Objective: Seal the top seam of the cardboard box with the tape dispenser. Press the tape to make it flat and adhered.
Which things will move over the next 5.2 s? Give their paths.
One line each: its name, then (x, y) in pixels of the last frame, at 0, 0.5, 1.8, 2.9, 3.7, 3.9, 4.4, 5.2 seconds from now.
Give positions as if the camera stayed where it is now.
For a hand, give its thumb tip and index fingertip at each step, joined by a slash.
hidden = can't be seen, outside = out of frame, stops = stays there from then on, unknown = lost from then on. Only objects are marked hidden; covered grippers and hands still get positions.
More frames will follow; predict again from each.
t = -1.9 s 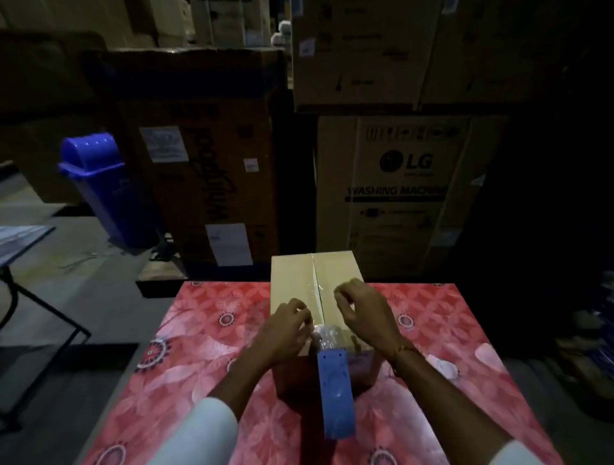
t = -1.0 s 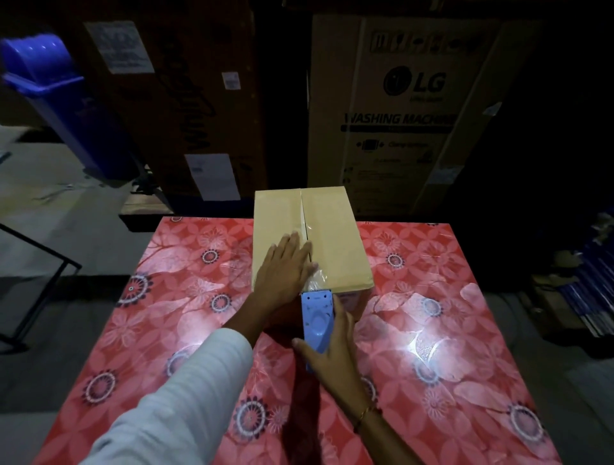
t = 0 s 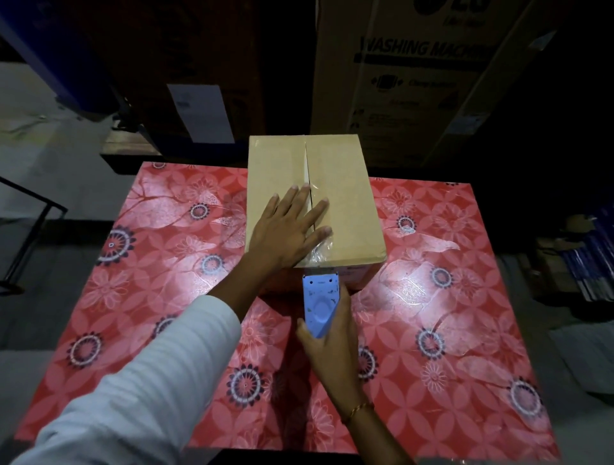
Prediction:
blue tape dispenser with clear tape roll: (321, 311) (322, 325) (320, 331) (329, 343) (385, 348) (388, 339) (392, 332) (397, 339)
left hand: (326, 226)/(323, 196) (326, 227)/(323, 196) (326, 227)/(323, 198) (325, 226)/(322, 197) (301, 235)/(293, 214) (300, 238)/(292, 219) (299, 237)/(292, 219) (314, 264)/(283, 214)
right hand: (301, 323)/(338, 281) (299, 337)/(336, 295) (300, 329)/(328, 312) (307, 322)/(329, 309) (394, 331)/(390, 322) (395, 321)/(389, 311) (398, 310)/(389, 305) (326, 263)/(330, 239)

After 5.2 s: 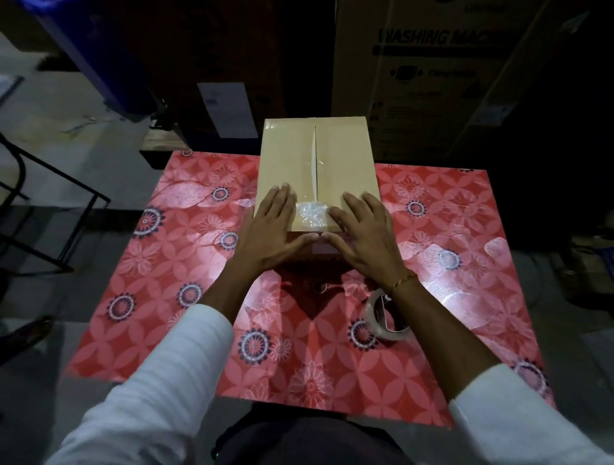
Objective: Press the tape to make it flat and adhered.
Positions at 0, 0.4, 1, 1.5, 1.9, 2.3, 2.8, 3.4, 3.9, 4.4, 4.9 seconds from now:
brown cardboard box: (317, 189) (316, 184) (318, 191) (318, 186) (321, 184) (321, 178) (321, 170) (321, 168) (320, 167) (320, 167) (320, 173)
left hand: (316, 232)/(291, 190) (310, 221)/(289, 183) (290, 155)/(279, 140) (296, 139)/(284, 149) (298, 128)/(286, 138) (314, 132)/(281, 123) (309, 132)/(283, 116) (305, 124)/(284, 110) (309, 106)/(284, 105) (306, 134)/(286, 85) (309, 136)/(284, 105)
right hand: (328, 233)/(334, 213) (327, 225)/(337, 204) (321, 151)/(347, 151) (321, 143)/(350, 141) (323, 141)/(352, 136) (327, 124)/(352, 126) (321, 130)/(349, 115) (315, 129)/(351, 109) (317, 114)/(354, 109) (331, 106)/(352, 111) (323, 142)/(348, 113)

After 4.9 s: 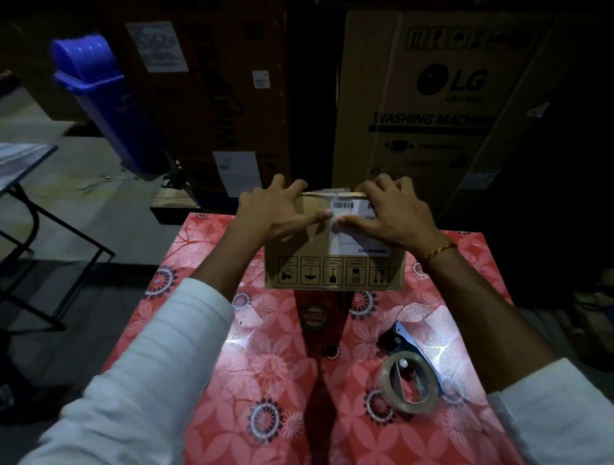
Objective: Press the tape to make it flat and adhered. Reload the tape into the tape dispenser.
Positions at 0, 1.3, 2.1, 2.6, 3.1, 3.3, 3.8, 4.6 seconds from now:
brown cardboard box: (334, 241) (324, 248) (329, 249) stops
blue tape dispenser with clear tape roll: (410, 372) (410, 372) (410, 372) (410, 375) (374, 401) (365, 406) (371, 423) (381, 425)
left hand: (327, 212)/(302, 184) (307, 276)/(306, 251) (319, 277)/(307, 260) (367, 319)/(363, 322) (364, 370)/(368, 376) (358, 374)/(364, 376) (368, 387)/(365, 386) (388, 405)/(377, 379)
right hand: (340, 217)/(360, 191) (338, 276)/(342, 250) (375, 281)/(373, 265) (407, 371)/(405, 336) (370, 391)/(367, 376) (365, 394)/(360, 375) (368, 375)/(367, 365) (384, 358)/(381, 359)

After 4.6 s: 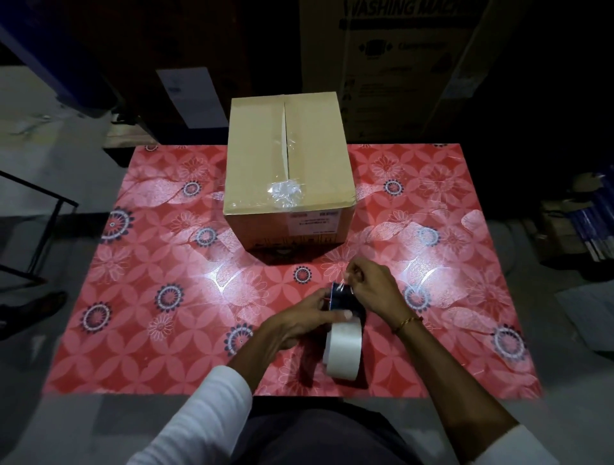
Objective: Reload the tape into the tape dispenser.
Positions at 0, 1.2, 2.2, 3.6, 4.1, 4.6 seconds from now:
blue tape dispenser with clear tape roll: (343, 335) (343, 354) (349, 354) stops
left hand: (353, 317)/(345, 295) (342, 314)/(340, 304) (334, 296)/(337, 302) (335, 303)/(337, 303) stops
right hand: (351, 276)/(348, 277) (341, 293)/(343, 295) (364, 293)/(360, 285) (359, 304)/(358, 307) stops

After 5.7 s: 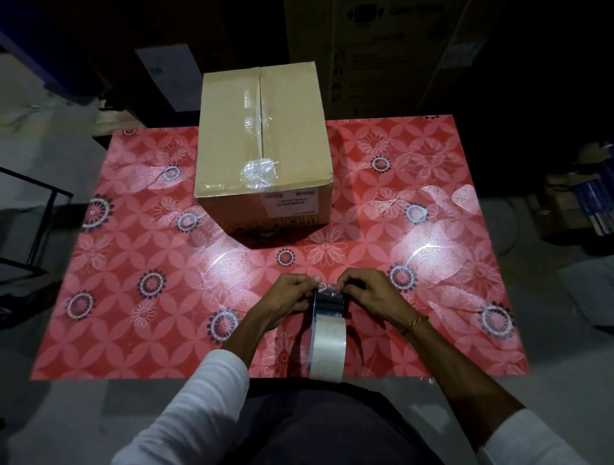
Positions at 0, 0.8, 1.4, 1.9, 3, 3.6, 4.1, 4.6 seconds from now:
left hand: (323, 279)/(319, 296) (328, 285)/(322, 293) (325, 287)/(323, 292) (324, 285)/(323, 289) (331, 283)/(331, 291) (329, 291)/(326, 292) (333, 291)/(328, 292) (329, 286)/(327, 290)
right hand: (345, 287)/(337, 291) (345, 287)/(337, 291) (346, 289)/(337, 293) (353, 278)/(345, 274) (337, 282)/(335, 289) (335, 288)/(334, 292) (335, 292)/(336, 295) (338, 285)/(333, 290)

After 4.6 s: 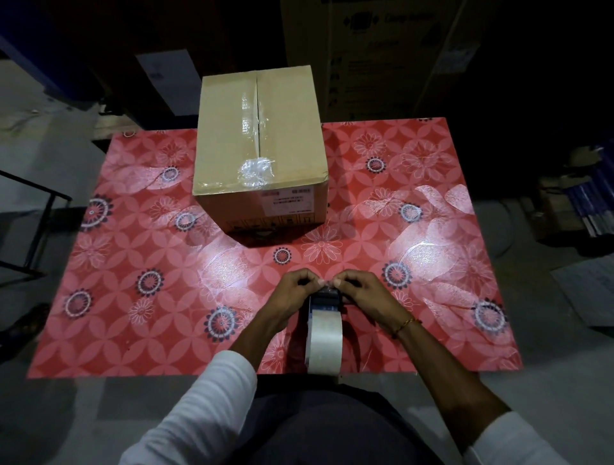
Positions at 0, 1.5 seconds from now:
blue tape dispenser with clear tape roll: (324, 330) (366, 283)
left hand: (325, 283)/(323, 287) (350, 237)/(349, 248)
right hand: (334, 282)/(328, 287) (371, 276)/(372, 254)

